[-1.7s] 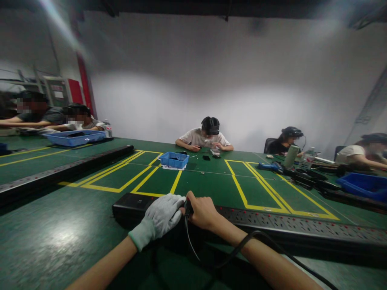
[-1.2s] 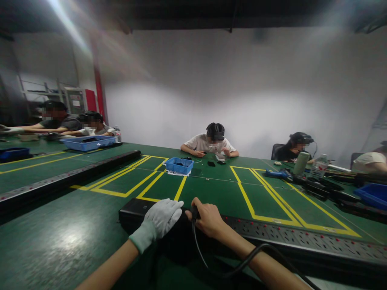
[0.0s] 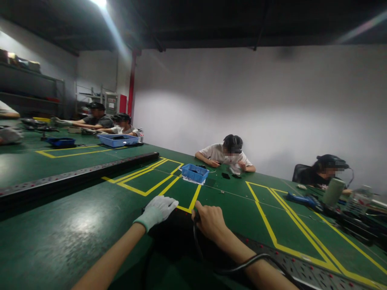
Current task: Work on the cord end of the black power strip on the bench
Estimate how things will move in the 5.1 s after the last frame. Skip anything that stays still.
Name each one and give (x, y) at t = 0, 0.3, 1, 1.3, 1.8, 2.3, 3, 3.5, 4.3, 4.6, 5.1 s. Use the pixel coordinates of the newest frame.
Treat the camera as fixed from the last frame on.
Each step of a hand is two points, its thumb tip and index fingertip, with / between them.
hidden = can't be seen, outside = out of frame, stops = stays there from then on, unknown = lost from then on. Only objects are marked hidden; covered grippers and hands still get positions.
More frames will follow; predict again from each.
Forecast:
black plug with cable: (197, 214) (198, 209) (202, 205) (203, 211) (196, 225) (195, 223) (195, 224) (195, 226) stops
left hand: (171, 206)/(176, 205) (171, 206)/(176, 205) (172, 206)/(176, 204) (172, 206)/(176, 205) (170, 207)/(176, 205) (186, 213)/(188, 213) (189, 217)/(193, 220) (190, 217)/(193, 219) (192, 216)/(192, 216) (189, 220)/(194, 216) (191, 219)/(195, 218)
right hand: (196, 210)/(198, 209) (196, 207)/(199, 207) (198, 203)/(199, 210) (198, 204)/(199, 213) (193, 223)/(197, 215) (195, 225)/(196, 213) (196, 229)/(197, 216) (196, 229)/(197, 211) (197, 233)/(198, 209) (197, 234)/(198, 214) (196, 235)/(198, 217)

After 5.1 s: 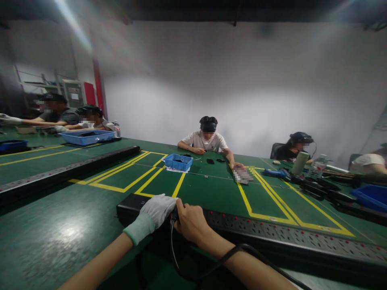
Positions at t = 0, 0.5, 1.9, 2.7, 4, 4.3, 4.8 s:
black plug with cable: (175, 213) (175, 211) (180, 205) (192, 188) (166, 195) (164, 202) (163, 203)
left hand: (172, 205)/(177, 203) (171, 204)/(175, 206) (157, 200)/(163, 197) (153, 195)/(157, 193) (155, 193)/(154, 197) (151, 197)/(157, 194) (150, 198)/(157, 195)
right hand: (176, 218)/(178, 202) (175, 219)/(178, 201) (176, 204)/(180, 198) (188, 184)/(187, 190) (161, 191)/(171, 195) (160, 197)/(170, 199) (161, 197)/(169, 199)

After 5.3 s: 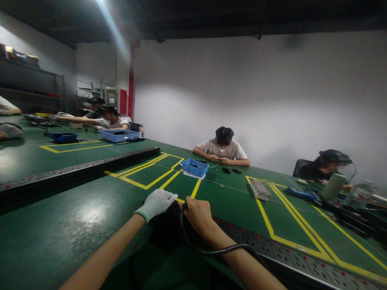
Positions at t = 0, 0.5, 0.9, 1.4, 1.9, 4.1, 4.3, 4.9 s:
left hand: (170, 201)/(175, 198) (171, 200)/(174, 198) (170, 201)/(175, 198) (177, 202)/(180, 203) (180, 205)/(185, 202) (181, 204)/(182, 205) stops
right hand: (182, 203)/(188, 204) (182, 203)/(189, 204) (182, 210)/(187, 203) (184, 215)/(186, 200) (182, 232)/(182, 207) (188, 215)/(183, 208) stops

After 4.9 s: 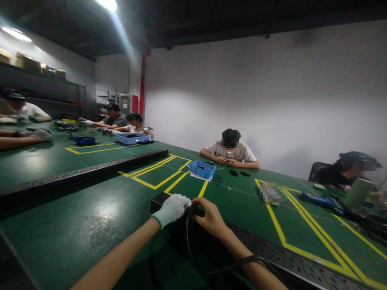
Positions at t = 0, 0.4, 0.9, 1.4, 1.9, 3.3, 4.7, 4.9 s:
black plug with cable: (197, 210) (197, 209) (197, 210) (208, 193) (210, 193) (186, 202) (184, 206) (183, 207)
left hand: (185, 204)/(187, 206) (188, 203)/(189, 204) (188, 203)/(189, 203) (184, 198)/(182, 200) (173, 196)/(178, 193) (167, 193)/(172, 190) stops
right hand: (195, 214)/(191, 204) (195, 214)/(191, 204) (196, 215)/(191, 204) (204, 194)/(205, 189) (210, 191)/(210, 192) (185, 202)/(184, 195) (182, 209)/(180, 198) (182, 210)/(179, 200)

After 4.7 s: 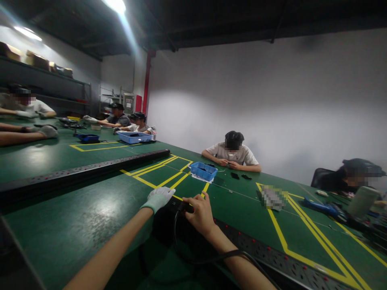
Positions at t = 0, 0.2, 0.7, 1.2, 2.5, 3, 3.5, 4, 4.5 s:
black plug with cable: (186, 207) (185, 209) (186, 208) (185, 209) (182, 208) (182, 208) (182, 208) (184, 207) (219, 176)
left hand: (168, 194)/(173, 192) (169, 194)/(174, 192) (172, 196)/(177, 194) (181, 198)/(180, 199) (181, 201)/(182, 202) (181, 201)/(181, 202) (180, 201)/(181, 203) (181, 201)/(180, 203) (185, 198)/(178, 203)
right hand: (184, 210)/(182, 199) (184, 212)/(181, 201) (186, 211)/(184, 202) (185, 213)/(182, 201) (184, 214)/(184, 199) (184, 214)/(184, 200) (184, 215)/(185, 200) (188, 211)/(185, 201) (217, 175)/(219, 171)

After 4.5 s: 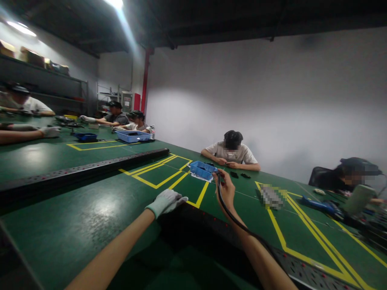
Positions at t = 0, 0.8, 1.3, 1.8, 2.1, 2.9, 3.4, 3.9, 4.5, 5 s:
long black power strip: (289, 267) (289, 267) (289, 267) (289, 267) (289, 267) (301, 282) (246, 261) (200, 240) (185, 228) (189, 221)
black plug with cable: (219, 176) hidden hidden outside outside outside outside outside outside outside

